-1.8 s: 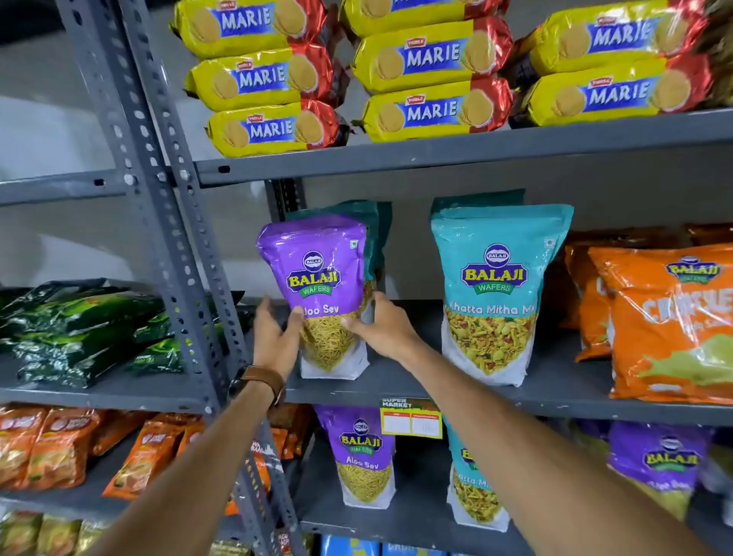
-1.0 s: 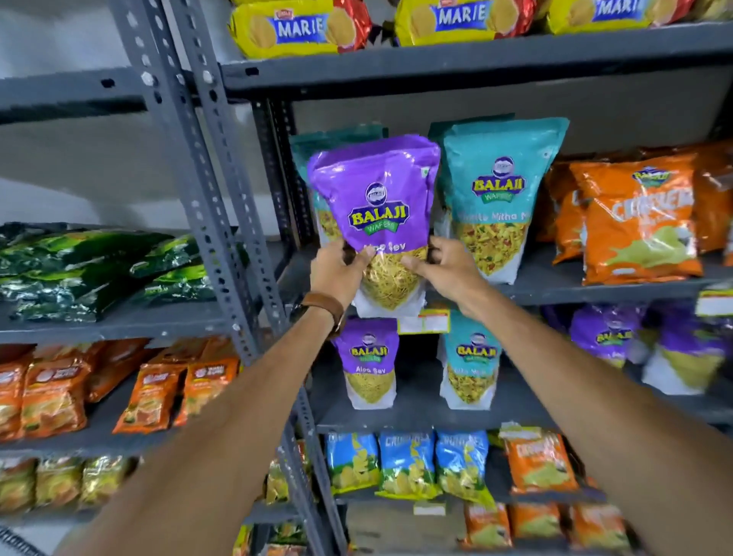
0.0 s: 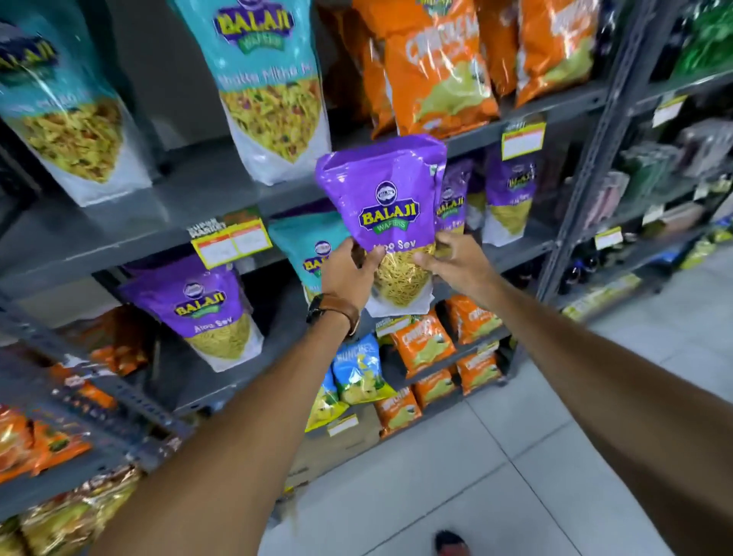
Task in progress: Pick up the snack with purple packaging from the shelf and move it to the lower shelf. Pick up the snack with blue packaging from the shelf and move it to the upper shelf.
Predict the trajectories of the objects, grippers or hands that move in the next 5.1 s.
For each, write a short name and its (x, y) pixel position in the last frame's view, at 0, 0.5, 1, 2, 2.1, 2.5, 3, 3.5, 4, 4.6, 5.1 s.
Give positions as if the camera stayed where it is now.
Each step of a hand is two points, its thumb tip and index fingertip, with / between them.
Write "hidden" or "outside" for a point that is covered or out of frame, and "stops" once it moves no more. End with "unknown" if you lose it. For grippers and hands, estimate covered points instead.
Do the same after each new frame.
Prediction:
purple Balaji Aloo Sev pouch: (389, 225) (404, 263) (395, 241) stops
teal Balaji Khatta Mitha pouch: (314, 261) (314, 261) (314, 261) (314, 261) (327, 260) (317, 270) (314, 299) (344, 281) (151, 103) (65, 117) (92, 131)
left hand: (382, 246)/(372, 249) (400, 280)/(389, 279) (390, 258)/(378, 260) (327, 298)/(303, 285) (330, 295)/(315, 281) (318, 304)/(309, 291) (312, 337)/(301, 327) (334, 328)/(330, 318) (89, 168)/(72, 137) outside outside
right hand: (411, 257)/(416, 249) (419, 284)/(423, 276) (409, 258)/(414, 253) (343, 291)/(364, 271) (338, 290)/(352, 267) (322, 294)/(329, 274) (320, 326)/(332, 300) (347, 321)/(364, 288) (83, 136)/(157, 104) outside/(34, 111) outside/(53, 112)

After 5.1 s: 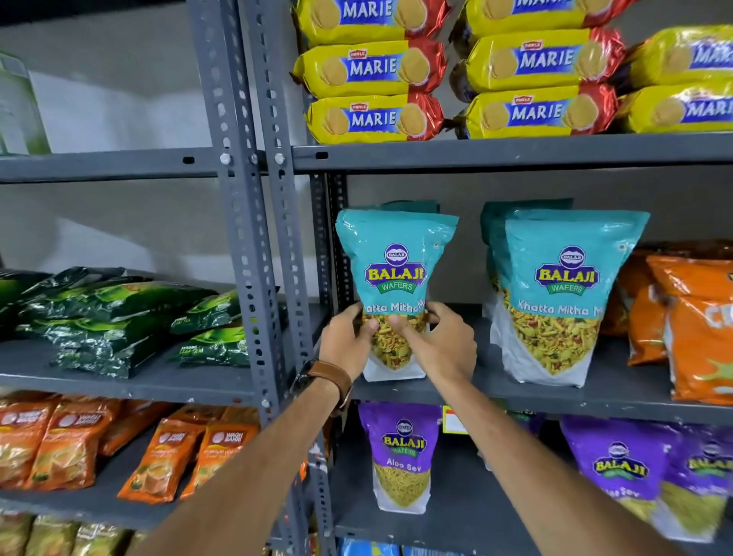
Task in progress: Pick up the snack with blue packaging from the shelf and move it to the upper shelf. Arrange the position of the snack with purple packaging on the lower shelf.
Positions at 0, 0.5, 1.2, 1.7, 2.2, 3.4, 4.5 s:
purple Balaji Aloo Sev pouch: (620, 470) (620, 470) (620, 470) (620, 470) (620, 470) (620, 470) (531, 463)
teal Balaji Khatta Mitha pouch: (395, 291) (400, 291) (393, 288) (386, 289) (382, 278) stops
left hand: (373, 321)/(372, 306) (381, 312)/(382, 300) (384, 333)/(375, 306) (375, 335)/(369, 322) (405, 361)/(394, 355) (588, 506)/(576, 497) (515, 507)/(510, 494)
right hand: (391, 312)/(416, 308) (394, 305)/(422, 299) (406, 335)/(420, 315) (408, 339)/(424, 319) (445, 355)/(460, 335) (671, 538)/(668, 528) (557, 504)/(549, 491)

